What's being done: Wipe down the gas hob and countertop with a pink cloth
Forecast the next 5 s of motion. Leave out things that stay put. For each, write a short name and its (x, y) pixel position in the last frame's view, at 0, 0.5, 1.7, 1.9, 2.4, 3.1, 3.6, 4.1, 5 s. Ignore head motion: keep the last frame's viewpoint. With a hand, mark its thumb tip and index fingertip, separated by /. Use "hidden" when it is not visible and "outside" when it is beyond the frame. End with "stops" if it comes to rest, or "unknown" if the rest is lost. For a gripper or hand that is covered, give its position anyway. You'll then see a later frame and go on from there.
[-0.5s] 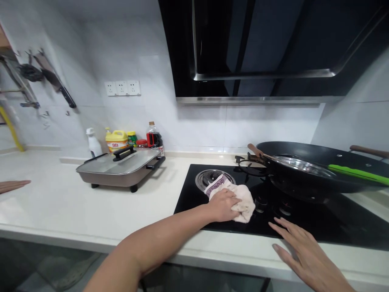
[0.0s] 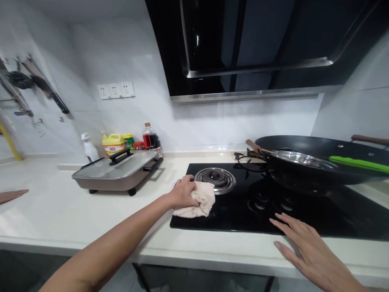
pink cloth with purple stripe: (196, 199) (194, 197) (247, 180) (256, 177) (259, 183) (238, 194) (250, 227) (242, 229) (356, 215)
left hand: (198, 204)/(197, 190) (201, 201)/(199, 184) (257, 183)/(252, 173) (269, 183)/(260, 172) (269, 191)/(267, 184) (252, 199)/(247, 193) (275, 243)/(262, 216) (199, 222)/(200, 212) (179, 226)/(180, 212)
right hand: (276, 245)/(270, 221) (275, 244)/(271, 221) (333, 223)/(331, 218) (335, 222)/(332, 217) (339, 223)/(333, 218) (340, 225)/(334, 219) (330, 219)/(325, 215) (231, 230)/(228, 213) (348, 198)/(349, 194)

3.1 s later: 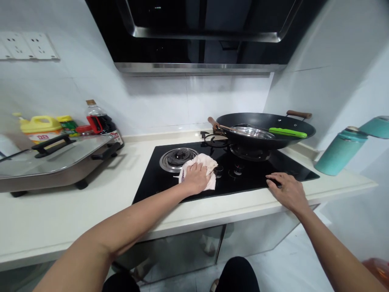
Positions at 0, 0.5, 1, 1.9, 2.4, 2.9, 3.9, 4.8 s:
pink cloth with purple stripe: (199, 171) (206, 196) (198, 200) (280, 172) (261, 187) (247, 176) (234, 164) (232, 164)
left hand: (210, 174)/(207, 169) (223, 204)/(217, 186) (157, 203)/(161, 194) (140, 211)/(141, 198) stops
right hand: (269, 181)/(267, 178) (262, 178)/(260, 176) (189, 202)/(188, 189) (277, 161)/(278, 158) (254, 176)/(253, 173) (236, 161)/(235, 160) (226, 160)/(226, 161) (231, 176)/(227, 178)

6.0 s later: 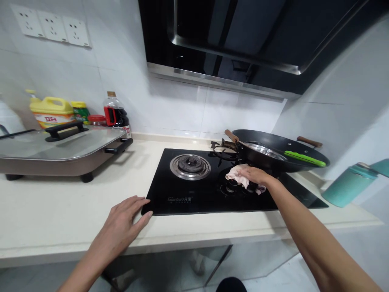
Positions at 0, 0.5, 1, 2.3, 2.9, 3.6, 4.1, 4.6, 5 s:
pink cloth with purple stripe: (244, 178) (271, 193) (277, 191) (315, 214) (231, 226) (308, 225) (330, 224) (233, 233) (164, 242)
right hand: (238, 170)/(239, 173) (266, 178)/(263, 180) (278, 187)/(277, 185) (322, 200)/(322, 202) (224, 230)/(232, 218) (308, 239)/(308, 217) (327, 233)/(330, 216) (227, 240)/(227, 222) (165, 256)/(161, 233)

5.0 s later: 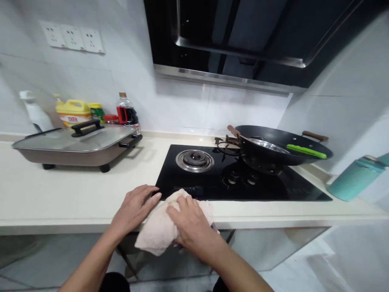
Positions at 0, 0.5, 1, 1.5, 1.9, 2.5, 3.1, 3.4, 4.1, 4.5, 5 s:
pink cloth with purple stripe: (170, 221) (204, 185) (210, 185) (211, 165) (241, 167) (227, 161) (214, 175) (195, 191) (190, 193) (220, 167) (216, 177)
left hand: (159, 196)/(159, 191) (158, 195)/(159, 192) (217, 202)/(215, 174) (219, 166)/(222, 165) (249, 166)/(247, 165) (236, 162)/(230, 154) (225, 177)/(221, 172) (202, 192)/(201, 183) (198, 186)/(200, 176) (225, 165)/(228, 153) (227, 179)/(225, 173)
right hand: (171, 233)/(168, 214) (201, 200)/(202, 176) (273, 189)/(272, 188) (276, 190)/(274, 189) stops

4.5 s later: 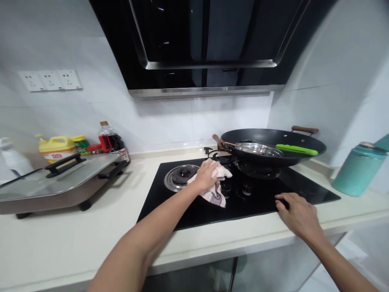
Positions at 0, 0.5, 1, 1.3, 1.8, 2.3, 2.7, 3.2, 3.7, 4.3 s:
pink cloth with purple stripe: (211, 182) (208, 195) (202, 232) (189, 234) (126, 239) (122, 265) (179, 244) (219, 243) (236, 232) (273, 206)
left hand: (216, 179)/(218, 165) (219, 196)/(218, 188) (212, 249)/(219, 223) (202, 238)/(203, 211) (135, 228)/(135, 215) (140, 261)/(138, 240) (203, 261)/(194, 233) (234, 268)/(233, 226) (159, 234)/(161, 223) (154, 240)/(155, 229)
right hand: (279, 200)/(276, 198) (279, 200)/(276, 198) (280, 202)/(277, 199) (280, 202)/(277, 200) (280, 202)/(277, 201) (280, 202)/(278, 200) (280, 203)/(278, 199) (218, 231)/(210, 215) (223, 223)/(221, 216) (258, 183)/(252, 178)

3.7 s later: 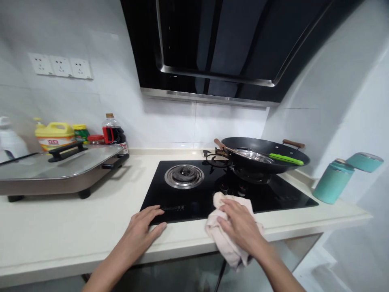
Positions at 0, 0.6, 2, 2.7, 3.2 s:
pink cloth with purple stripe: (232, 226) (264, 208) (238, 184) (234, 193) (238, 210)
left hand: (162, 224)/(162, 215) (157, 229)/(158, 220) stops
right hand: (221, 218)/(219, 212) (252, 187)/(246, 182) (232, 196)/(229, 197) (238, 218)/(234, 217) (238, 206)/(239, 196)

